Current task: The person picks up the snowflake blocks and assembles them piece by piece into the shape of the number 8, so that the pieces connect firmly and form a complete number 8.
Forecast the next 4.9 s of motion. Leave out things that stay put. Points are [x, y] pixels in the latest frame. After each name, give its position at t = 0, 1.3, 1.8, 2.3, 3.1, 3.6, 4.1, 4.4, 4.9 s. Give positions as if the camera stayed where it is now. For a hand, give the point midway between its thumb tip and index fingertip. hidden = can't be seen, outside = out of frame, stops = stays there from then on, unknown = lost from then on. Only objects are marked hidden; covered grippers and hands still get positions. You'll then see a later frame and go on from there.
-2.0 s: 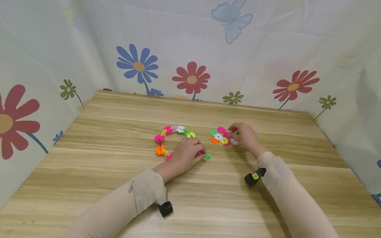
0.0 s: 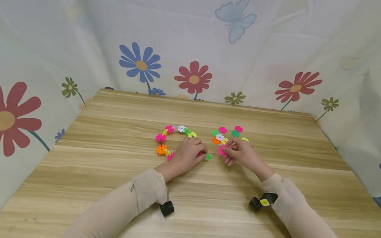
pink snowflake block: [222, 151] [213, 161] [211, 161] [210, 157] stops
yellow snowflake block: [225, 141] [225, 141] [225, 141] [225, 141] [225, 140] [227, 141] [229, 141] [229, 142] [223, 152]
right hand: [219, 149] [209, 157] [207, 156] [219, 147] [220, 140] [223, 140] [226, 141] [227, 143] [222, 153]

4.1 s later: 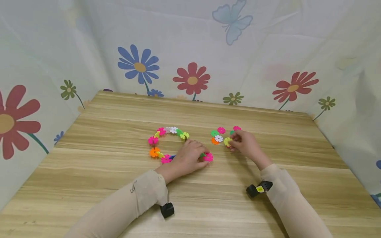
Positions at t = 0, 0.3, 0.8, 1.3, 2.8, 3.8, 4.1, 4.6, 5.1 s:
ring-shaped snowflake block assembly: [172, 145] [172, 145] [171, 145] [170, 145] [167, 150] stops
pink snowflake block: [209, 157] [208, 157] [208, 155] [208, 153] [205, 151] stops
yellow snowflake block: [227, 141] [228, 142] [222, 152] [215, 157] [211, 153] stops
right hand: [225, 141] [226, 143] [221, 153] [213, 158] [208, 158] [211, 154] [219, 148] [230, 140] [231, 140]

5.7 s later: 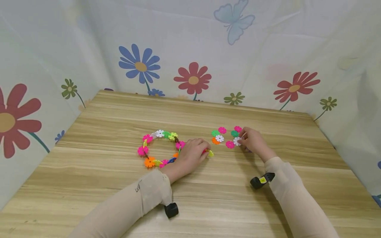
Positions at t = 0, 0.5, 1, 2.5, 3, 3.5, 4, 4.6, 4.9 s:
ring-shaped snowflake block assembly: [164, 149] [165, 149] [164, 149] [164, 149] [162, 153] [161, 155] [165, 158] [180, 170] [180, 173]
yellow snowflake block: [211, 153] [210, 153] [211, 154] [210, 154] [208, 155] [208, 154] [211, 151] [212, 146] [210, 144]
white snowflake block: [237, 141] [235, 141] [228, 149] [217, 156] [215, 157] [214, 155] [218, 152] [218, 146] [216, 143]
right hand: [234, 139] [234, 140] [226, 149] [215, 156] [212, 155] [212, 154] [215, 150] [215, 144] [213, 141]

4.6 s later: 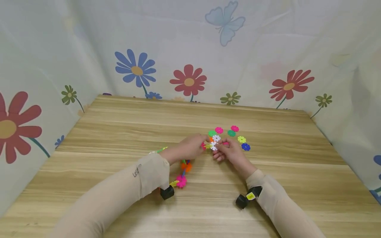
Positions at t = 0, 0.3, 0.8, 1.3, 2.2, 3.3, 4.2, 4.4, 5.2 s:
ring-shaped snowflake block assembly: [177, 171] [178, 173] [195, 186] [201, 190] [200, 195] stops
pink snowflake block: [204, 146] [201, 145] [202, 149] [199, 152] [194, 155] stops
yellow snowflake block: [208, 146] [206, 144] [205, 144] [200, 145] hidden hidden [194, 144] stops
white snowflake block: [214, 146] [212, 143] [209, 140] [204, 140] [200, 145] stops
pink snowflake block: [226, 143] hidden hidden hidden hidden hidden [226, 145] [226, 143] [218, 139]
right hand: [212, 144] [210, 141] [207, 137] [202, 137] [202, 138] [214, 138] [219, 141] [220, 143] [216, 140]

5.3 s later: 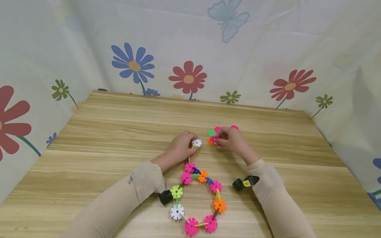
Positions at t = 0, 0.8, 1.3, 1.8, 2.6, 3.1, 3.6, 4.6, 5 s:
pink snowflake block: [214, 139] [204, 143] [202, 143] [201, 142] [198, 143] [199, 143] [199, 142] [202, 140] [202, 140]
right hand: [212, 140] [203, 144] [200, 145] [198, 145] [195, 145] [197, 144] [197, 144] [200, 140] [200, 139]

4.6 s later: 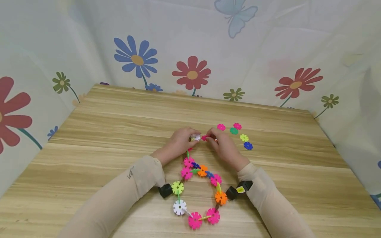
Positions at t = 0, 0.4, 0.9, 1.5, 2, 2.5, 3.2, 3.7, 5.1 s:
ring-shaped snowflake block assembly: [199, 188] [200, 190] [200, 190] [200, 190] [200, 191] [201, 193] [201, 192] [201, 192] [202, 196]
pink snowflake block: [190, 149] [191, 151] [191, 151] [191, 151] [192, 151] [190, 153] [189, 153] [189, 154] [183, 158]
pink snowflake block: [204, 138] [204, 137] [205, 137] [205, 136] [204, 138] [201, 136] [200, 136] [201, 137] [196, 139]
white snowflake block: hidden hidden hidden hidden hidden [215, 138] [217, 137] [209, 136] [203, 138]
right hand: [202, 137] [203, 136] [203, 136] [203, 135] [200, 137] [210, 133] [214, 136] [209, 135] [205, 135]

